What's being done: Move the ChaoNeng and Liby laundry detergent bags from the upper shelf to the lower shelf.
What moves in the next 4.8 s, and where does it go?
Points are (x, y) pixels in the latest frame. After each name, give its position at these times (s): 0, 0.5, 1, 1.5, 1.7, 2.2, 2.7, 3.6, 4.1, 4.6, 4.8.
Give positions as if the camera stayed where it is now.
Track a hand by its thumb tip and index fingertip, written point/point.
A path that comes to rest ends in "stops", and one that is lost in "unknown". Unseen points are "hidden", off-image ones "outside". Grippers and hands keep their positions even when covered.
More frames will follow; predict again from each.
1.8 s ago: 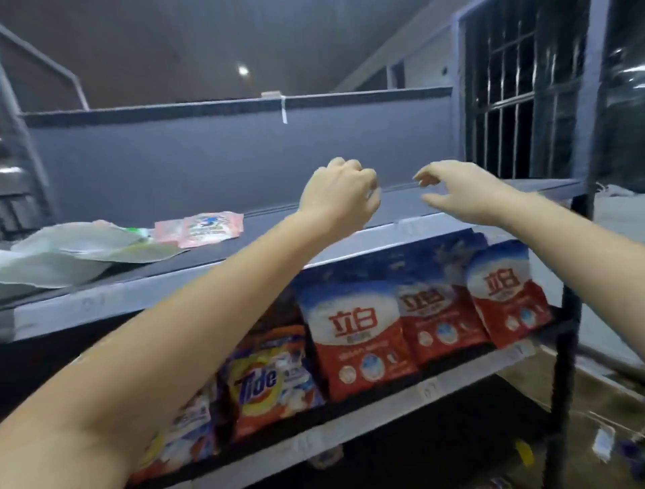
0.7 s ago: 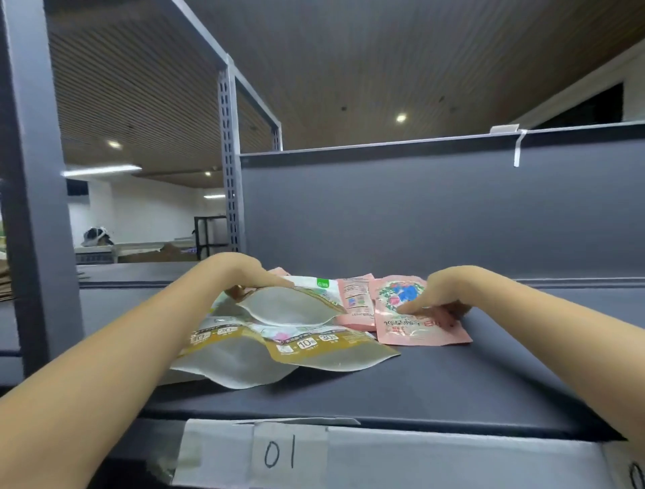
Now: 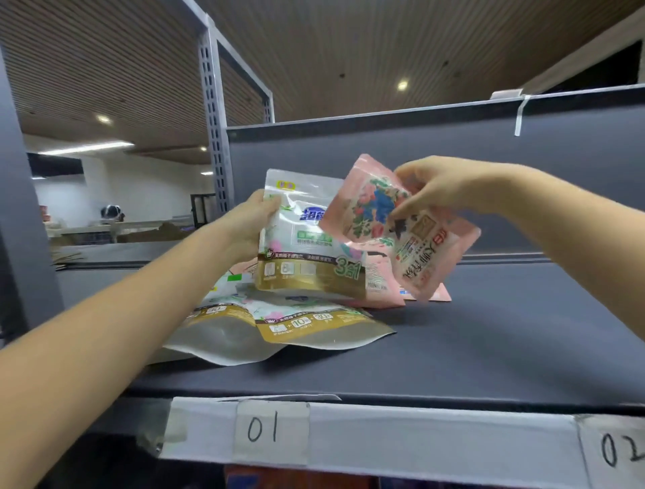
white and gold ChaoNeng pouch: (307, 238) (322, 208) (245, 188) hidden hidden outside outside outside outside outside outside
pink Liby detergent pouch: (400, 226) (353, 272) (366, 236) hidden hidden outside outside outside outside outside outside
left hand: (282, 199)/(289, 197) (321, 236)/(324, 226) (316, 209)/(317, 216) outside outside outside outside outside outside outside outside
right hand: (388, 221)/(389, 207) (347, 248)/(370, 239) (439, 237)/(432, 243) unknown

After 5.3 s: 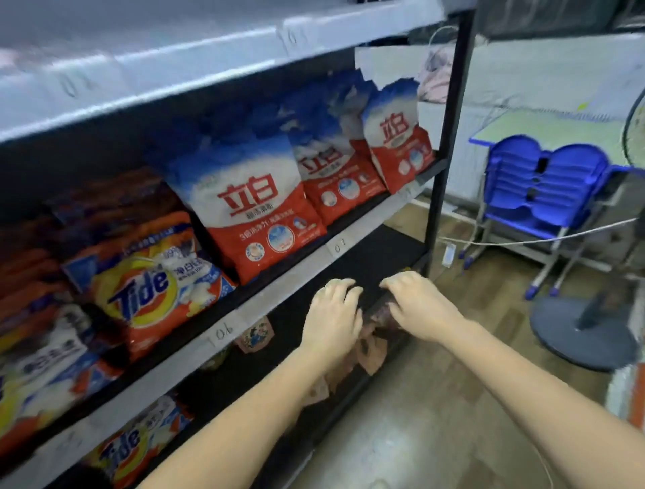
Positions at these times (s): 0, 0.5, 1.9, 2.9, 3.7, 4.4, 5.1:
pink Liby detergent pouch: outside outside outside outside (187, 433) (255, 391) (232, 326)
pink Liby detergent pouch: hidden outside outside hidden (247, 477) (303, 370) (265, 343)
left hand: (359, 317)/(358, 297) outside outside outside (232, 446)/(234, 407) (260, 381)/(261, 378) (247, 328)/(249, 324)
right hand: (385, 295)/(376, 275) outside outside outside (281, 431)/(263, 420) (310, 372)/(307, 366) (271, 332)/(266, 329)

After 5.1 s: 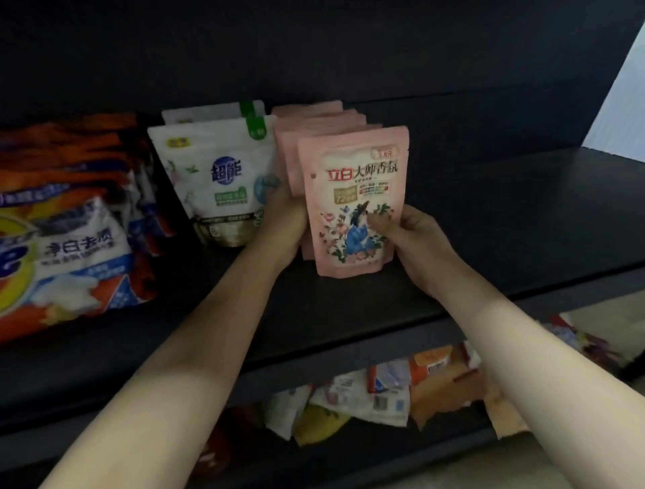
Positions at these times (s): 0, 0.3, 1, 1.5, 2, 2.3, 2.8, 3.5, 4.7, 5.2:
pink Liby detergent pouch: (296, 166) (294, 172) (323, 127) stops
left hand: (323, 192)/(329, 190) (311, 211)/(318, 192) (307, 291)/(311, 276) unknown
right hand: (367, 219)/(359, 210) (361, 226)/(360, 211) (430, 270)/(430, 243) unknown

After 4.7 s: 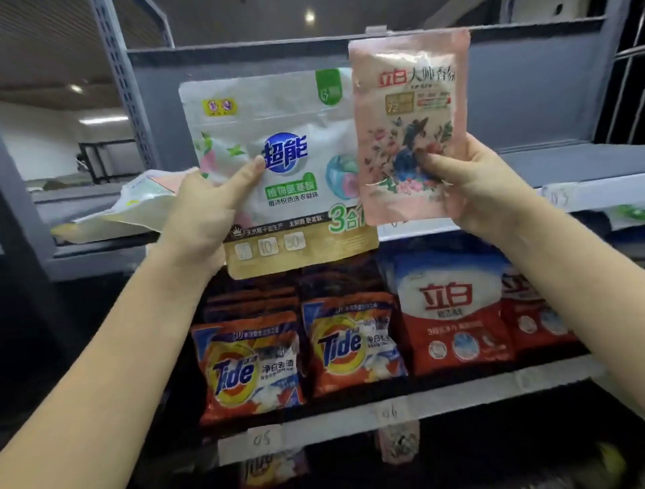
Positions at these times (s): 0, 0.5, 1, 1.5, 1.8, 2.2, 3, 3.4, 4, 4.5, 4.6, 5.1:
white and gold ChaoNeng pouch: (280, 173) (422, 464) outside (353, 468) (345, 461) (345, 441) (341, 428) (350, 442) stops
pink Liby detergent pouch: (411, 126) (551, 434) outside (413, 461) (407, 468) (407, 473) (409, 470) (408, 468) (414, 461) stops
left hand: (268, 159)/(272, 160) (393, 449)/(395, 433) outside (331, 451)/(326, 448) (326, 447)/(324, 442) (332, 430)/(328, 422) (331, 442)/(321, 426) (335, 477)/(326, 459) outside outside outside (563, 262)/(543, 248)
right hand: (414, 157)/(404, 137) (560, 465)/(525, 422) outside (416, 461)/(415, 451) (411, 462)/(410, 450) (410, 464)/(411, 452) (412, 463)/(415, 450) (413, 465)/(415, 446) outside/(446, 482) outside outside (644, 269)/(620, 236)

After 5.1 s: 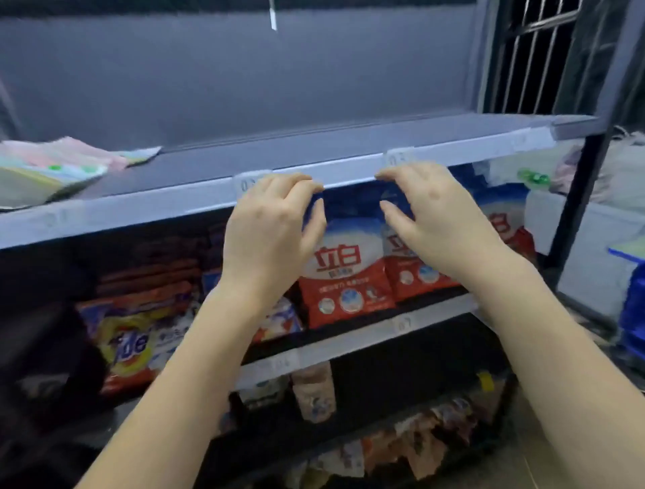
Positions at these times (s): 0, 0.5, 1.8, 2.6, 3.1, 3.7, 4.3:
pink Liby detergent pouch: (66, 153) (66, 153) (66, 102) (204, 73) (272, 209) (358, 379) (267, 475)
white and gold ChaoNeng pouch: (136, 155) (136, 155) (122, 103) (207, 82) (299, 212) (424, 387) (331, 454)
left hand: (316, 198)/(316, 188) outside (33, 92)/(37, 95) (158, 44)/(161, 44) unknown
right hand: (384, 200)/(380, 176) (167, 130)/(172, 127) (126, 105)/(126, 102) (191, 79)/(183, 71) unknown

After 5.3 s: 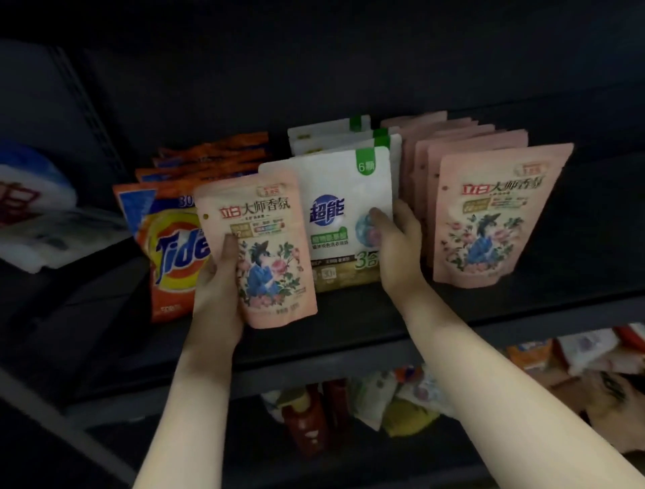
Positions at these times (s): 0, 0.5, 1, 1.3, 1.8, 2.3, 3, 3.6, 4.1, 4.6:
pink Liby detergent pouch: (259, 249) (257, 251) (259, 255) (259, 255) (282, 266) (487, 227) (498, 225) (498, 223) hidden hidden
white and gold ChaoNeng pouch: (338, 219) (345, 208) (346, 210) (343, 207) (346, 209) (346, 209) (346, 209) (346, 209) (346, 209) hidden
left hand: (236, 232)/(245, 234) (236, 236)/(247, 235) (235, 239)/(250, 235) (234, 237)/(247, 236) (258, 243)/(271, 242) (468, 203)/(475, 201) (484, 233)/(475, 217) (540, 376)/(508, 350) unknown
right hand: (371, 209)/(365, 198) (392, 196)/(384, 198) (395, 219)/(396, 208) (393, 216)/(397, 211) (397, 272)/(407, 236) (603, 254)/(590, 224) (577, 243)/(572, 217) outside unknown

